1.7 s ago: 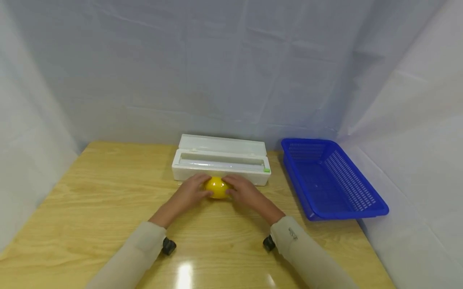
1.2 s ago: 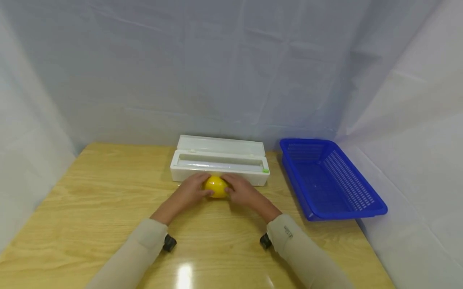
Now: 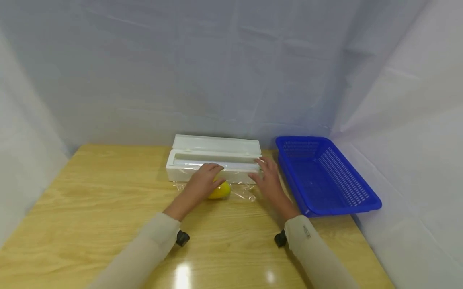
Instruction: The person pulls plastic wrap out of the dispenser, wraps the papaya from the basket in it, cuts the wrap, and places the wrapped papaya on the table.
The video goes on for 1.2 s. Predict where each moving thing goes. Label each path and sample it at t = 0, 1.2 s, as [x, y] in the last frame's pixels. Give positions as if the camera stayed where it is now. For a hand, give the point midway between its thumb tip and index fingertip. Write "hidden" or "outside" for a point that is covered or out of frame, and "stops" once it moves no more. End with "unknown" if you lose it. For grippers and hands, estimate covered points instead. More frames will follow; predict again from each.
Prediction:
left hand: [219, 173] [258, 167]

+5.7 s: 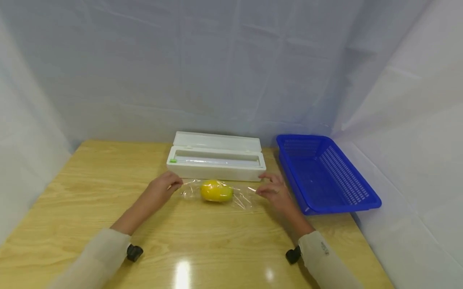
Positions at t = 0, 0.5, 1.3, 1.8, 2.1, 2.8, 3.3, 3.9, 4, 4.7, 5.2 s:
yellow papaya: [216, 192] [216, 192] [216, 192] [216, 192] [216, 188] [222, 199] [222, 209] stops
clear plastic wrap sheet: hidden [218, 196] [218, 195] [217, 195] [217, 189] [225, 202] [226, 218] [222, 220] [222, 220] [222, 211] [222, 209]

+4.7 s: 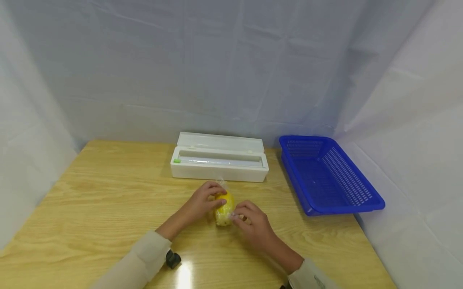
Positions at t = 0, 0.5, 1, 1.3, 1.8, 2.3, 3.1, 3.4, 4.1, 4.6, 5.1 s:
right hand: [225, 216] [221, 201] [222, 199] [222, 196] [222, 194] [224, 191] [229, 199] [226, 210] [223, 220] [216, 233] [217, 224]

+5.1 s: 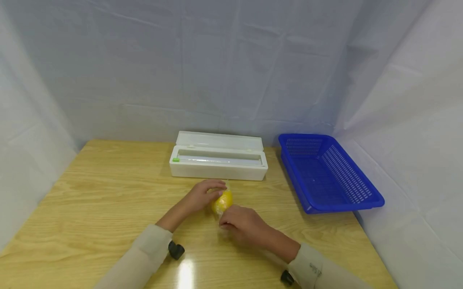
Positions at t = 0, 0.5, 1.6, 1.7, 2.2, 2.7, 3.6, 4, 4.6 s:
right hand: [216, 223] [217, 227] [216, 194] [217, 192] [221, 207] [218, 194] [219, 191] stops

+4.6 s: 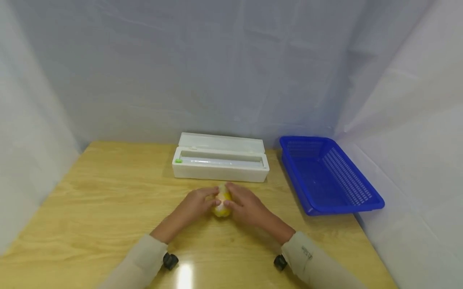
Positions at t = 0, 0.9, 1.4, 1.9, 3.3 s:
left hand: [215, 194] [207, 190] [213, 193] stops

